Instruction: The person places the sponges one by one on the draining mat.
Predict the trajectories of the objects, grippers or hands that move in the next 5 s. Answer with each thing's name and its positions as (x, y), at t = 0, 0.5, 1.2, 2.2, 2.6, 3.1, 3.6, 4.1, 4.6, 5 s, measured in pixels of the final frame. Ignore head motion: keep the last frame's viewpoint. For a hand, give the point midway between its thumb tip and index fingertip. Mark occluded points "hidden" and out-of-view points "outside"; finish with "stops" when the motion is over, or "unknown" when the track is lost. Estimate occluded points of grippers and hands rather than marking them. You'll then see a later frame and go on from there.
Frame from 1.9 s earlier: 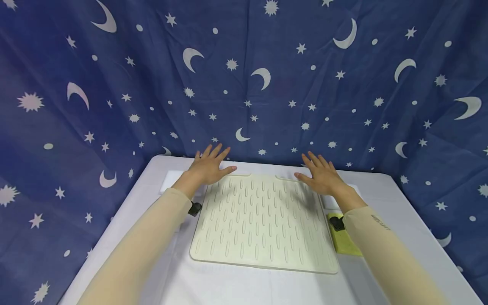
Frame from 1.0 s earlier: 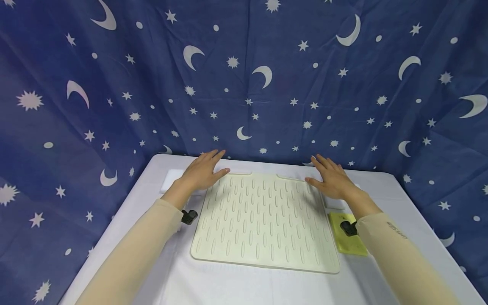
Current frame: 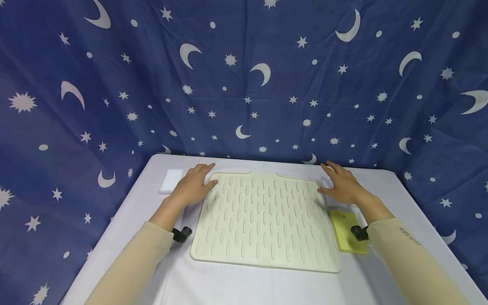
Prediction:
left hand: (215, 171) (212, 178) (209, 189) (207, 200) stops
right hand: (318, 177) (324, 184) (327, 189) (328, 193) stops

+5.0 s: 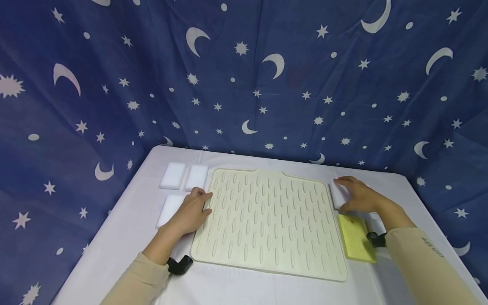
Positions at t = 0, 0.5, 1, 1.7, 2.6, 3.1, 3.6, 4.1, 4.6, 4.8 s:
white sponge: (341, 195) (338, 194) (334, 193) (326, 192) (317, 193) stops
right hand: (334, 195) (332, 195) (327, 193) (318, 191) (310, 193) (309, 194) (312, 193) (322, 199) (333, 209) (337, 213)

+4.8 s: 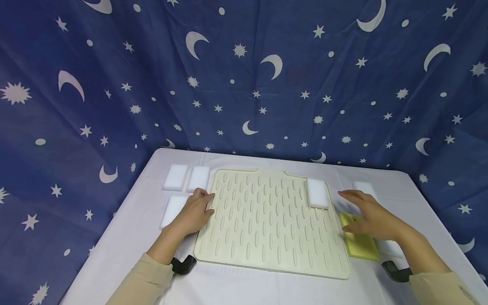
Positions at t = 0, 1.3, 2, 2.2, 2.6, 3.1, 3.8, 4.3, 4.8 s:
yellow sponge: (359, 236) (359, 236) (358, 235) (358, 233) (357, 231) (354, 231) (347, 231) (340, 230) (332, 230)
right hand: (338, 211) (348, 236) (346, 236) (346, 234) (345, 232) (343, 232) (336, 233) (330, 231) (322, 232)

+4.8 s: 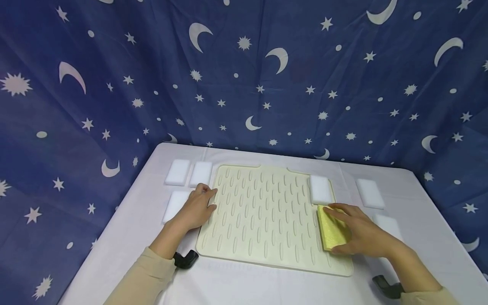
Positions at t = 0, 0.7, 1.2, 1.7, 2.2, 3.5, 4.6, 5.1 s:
right hand: (325, 229) (318, 230) (317, 230) (319, 230) (332, 226) (369, 229) (378, 231) (378, 232)

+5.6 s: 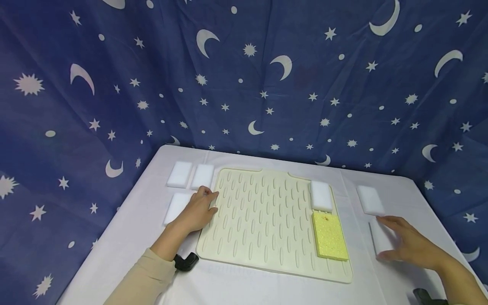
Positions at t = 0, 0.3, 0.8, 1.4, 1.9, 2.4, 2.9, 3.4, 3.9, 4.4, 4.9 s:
white sponge: (387, 237) (383, 234) (377, 227) (367, 218) (354, 209) (342, 202) (333, 198) (326, 194) (316, 190) (308, 188) (301, 189)
right hand: (376, 236) (372, 233) (367, 227) (355, 219) (341, 209) (330, 203) (322, 197) (315, 193) (306, 189) (299, 186) (293, 186)

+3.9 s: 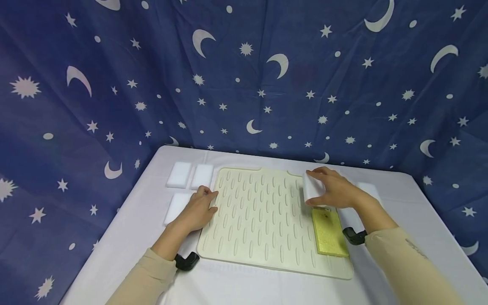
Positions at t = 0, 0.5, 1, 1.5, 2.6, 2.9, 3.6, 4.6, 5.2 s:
white sponge: (315, 187) (307, 186) (300, 187) (296, 187) stops
right hand: (305, 187) (298, 184) (292, 184) (287, 185) (284, 187) (285, 187) (295, 181) (324, 176) (337, 181)

